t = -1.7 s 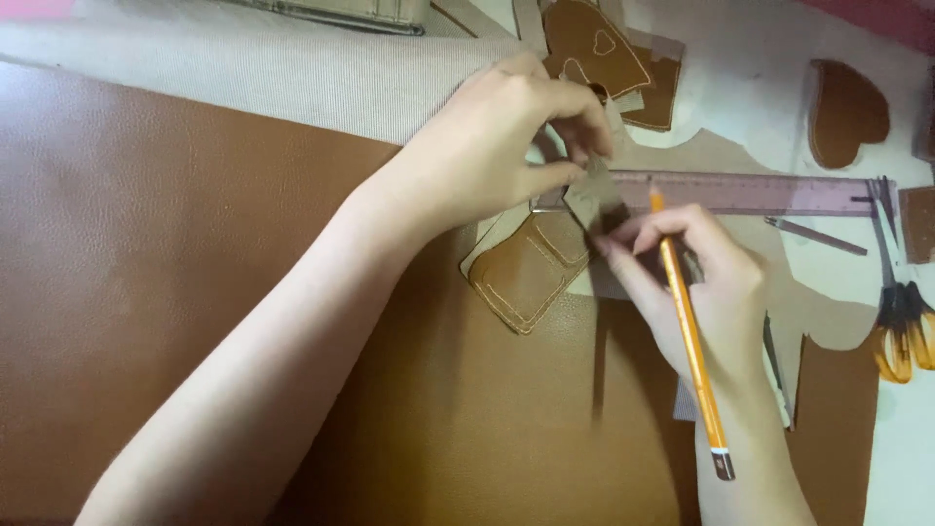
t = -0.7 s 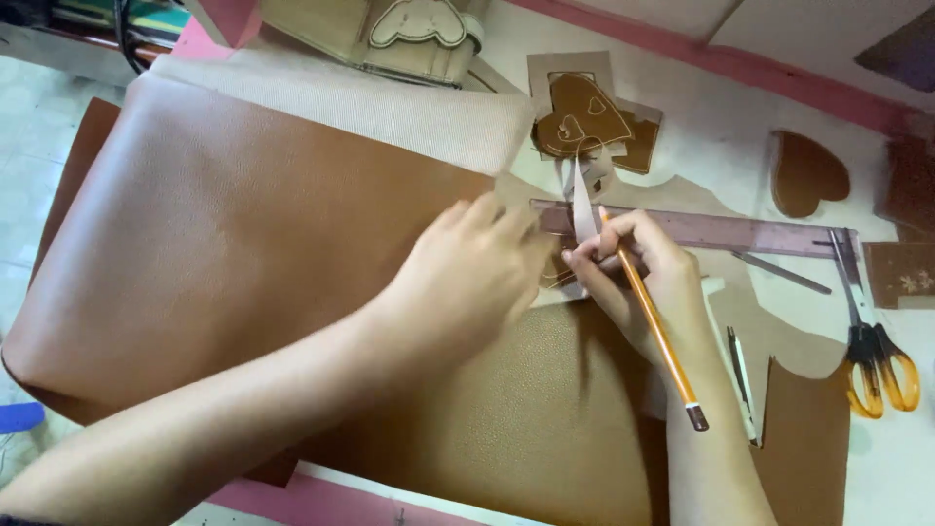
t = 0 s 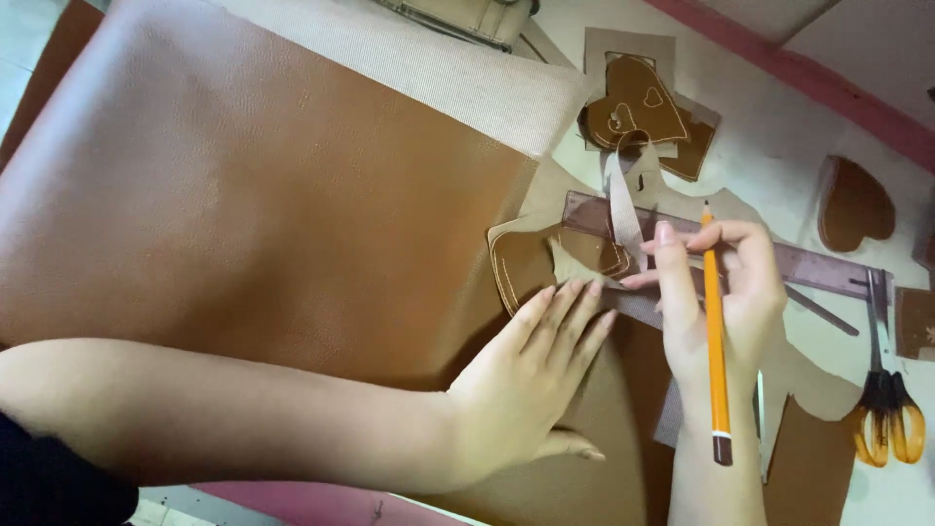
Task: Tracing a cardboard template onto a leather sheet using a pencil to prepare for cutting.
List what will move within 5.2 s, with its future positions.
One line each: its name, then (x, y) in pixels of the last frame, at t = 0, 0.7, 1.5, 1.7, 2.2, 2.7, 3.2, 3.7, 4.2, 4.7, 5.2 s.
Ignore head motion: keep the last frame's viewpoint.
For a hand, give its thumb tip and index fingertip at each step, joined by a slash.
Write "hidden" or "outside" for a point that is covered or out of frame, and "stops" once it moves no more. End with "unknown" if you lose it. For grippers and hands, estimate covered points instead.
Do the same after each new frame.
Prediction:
orange pencil: (716, 333) (720, 321) (720, 265) (707, 261) (698, 259) stops
small pointed leather scrap with beige backing: (571, 266) (577, 252) (581, 243) stops
left hand: (600, 461)/(611, 314) (591, 429)/(610, 313) (591, 416)/(612, 307) stops
right hand: (663, 231)/(689, 252) (619, 239)/(612, 241) (623, 212)/(630, 264) (621, 211)/(630, 263) (619, 210)/(630, 259) (620, 210)/(628, 259) (617, 212)/(631, 262) (617, 211)/(630, 260) (620, 209)/(630, 258) stops

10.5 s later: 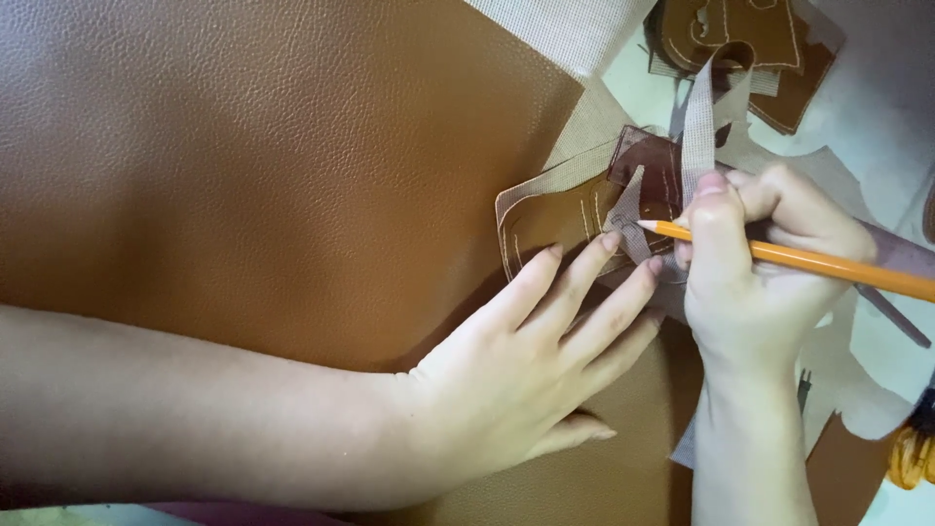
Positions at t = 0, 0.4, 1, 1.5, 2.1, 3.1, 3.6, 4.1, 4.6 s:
orange pencil: (806, 260) (809, 261) (816, 264) (819, 261) (820, 262) (827, 263) stops
right hand: (715, 180)/(725, 252) (717, 179)/(727, 253) (720, 185)/(739, 260) (717, 178)/(725, 255) (716, 179)/(727, 255) (721, 183)/(720, 253) (722, 192)/(727, 260) (722, 199)/(734, 266) (721, 197)/(743, 269)

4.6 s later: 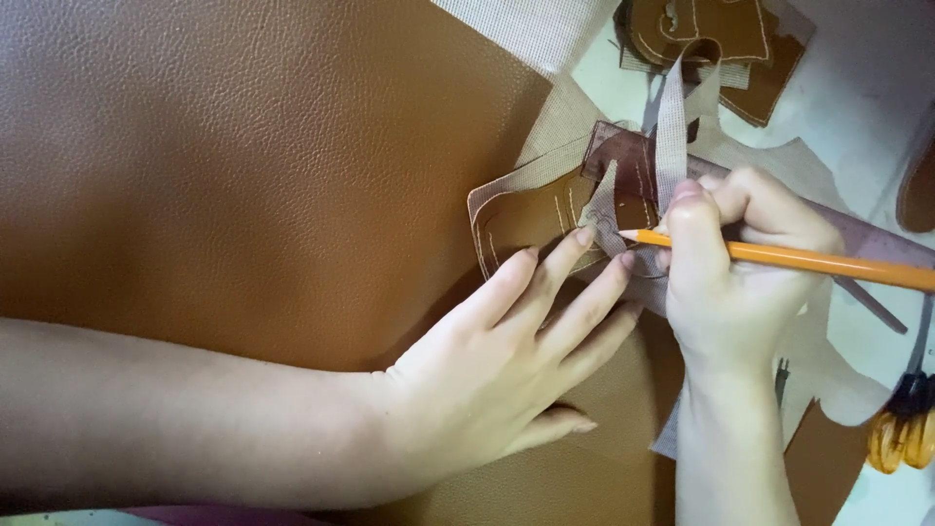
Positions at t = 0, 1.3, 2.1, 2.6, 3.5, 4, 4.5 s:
right hand: (693, 190)/(715, 260) (692, 187)/(697, 255) (692, 192)/(707, 262) (687, 190)/(708, 261) (691, 190)/(710, 258) (722, 159)/(727, 236) (737, 146)/(729, 227)

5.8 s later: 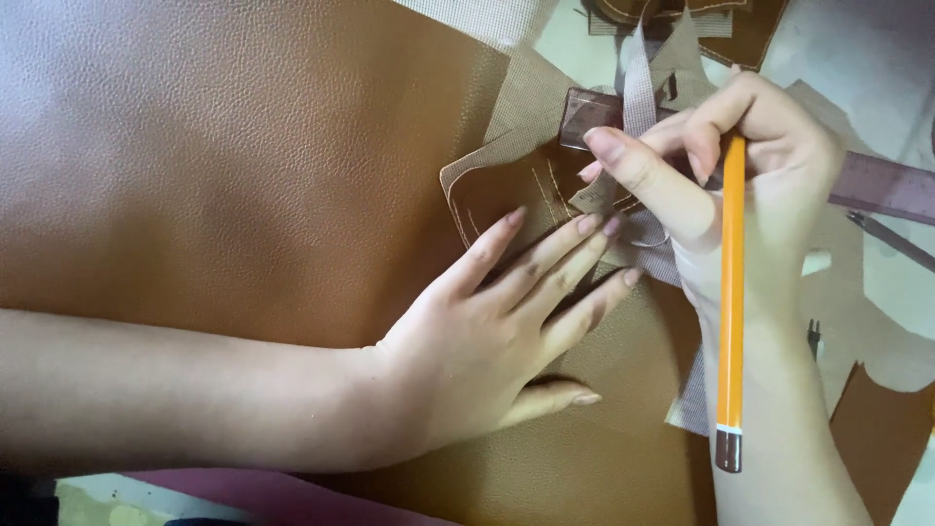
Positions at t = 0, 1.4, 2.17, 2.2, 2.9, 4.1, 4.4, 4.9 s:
orange pencil: (732, 270) (734, 276) (778, 244) (786, 241) (785, 272) (759, 279) (758, 281) (772, 272)
small pointed leather scrap with beige backing: (599, 193) (605, 194) (651, 141) (655, 138) (632, 204) (623, 230) (623, 234) (628, 221)
left hand: (600, 401)/(633, 273) (602, 402)/(634, 271) (619, 375)/(645, 292) (619, 364)/(643, 288) (602, 226)/(587, 152) (622, 267)/(602, 178) (621, 275)/(598, 186) (610, 245)/(592, 183)
right hand: (596, 136)/(700, 182) (605, 129)/(706, 179) (726, 64)/(781, 127) (731, 63)/(785, 126) (679, 105)/(756, 165) (638, 132)/(722, 174) (635, 133)/(716, 178) (660, 112)/(734, 162)

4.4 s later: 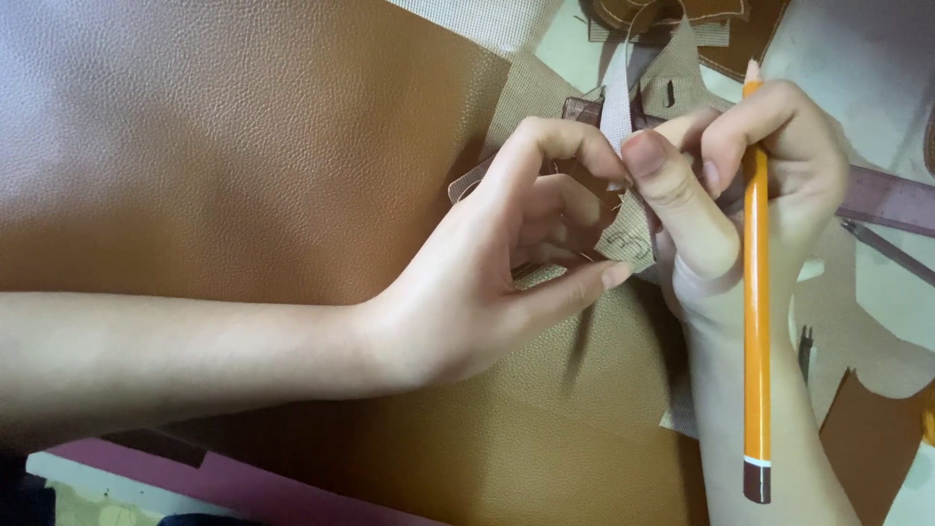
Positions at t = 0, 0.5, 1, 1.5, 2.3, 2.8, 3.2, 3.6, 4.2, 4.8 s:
orange pencil: (757, 283) (771, 274) (826, 325) (764, 256) (839, 186) (848, 202) (847, 203) (847, 205) (851, 222) (846, 246)
small pointed leather scrap with beige backing: (625, 235) (630, 222) (588, 154) (592, 149) (586, 151) (594, 165) (590, 165) (589, 160) (556, 111) (554, 117)
left hand: (623, 276)/(601, 187) (613, 245)/(595, 184) (584, 194)/(570, 124) (580, 182)/(588, 64) (568, 187)/(582, 78) (571, 195)/(591, 91) (570, 193)/(596, 103) (567, 191)/(594, 105) (533, 145)/(555, 54) (527, 144)/(555, 65)
right hand: (638, 136)/(716, 181) (663, 116)/(735, 166) (836, 178)/(794, 186) (657, 121)/(699, 109) (736, 99)/(754, 102) (726, 108)/(737, 120) (724, 108)/(737, 120) (722, 107)/(734, 119) (743, 111)/(739, 106) (732, 108)/(736, 89)

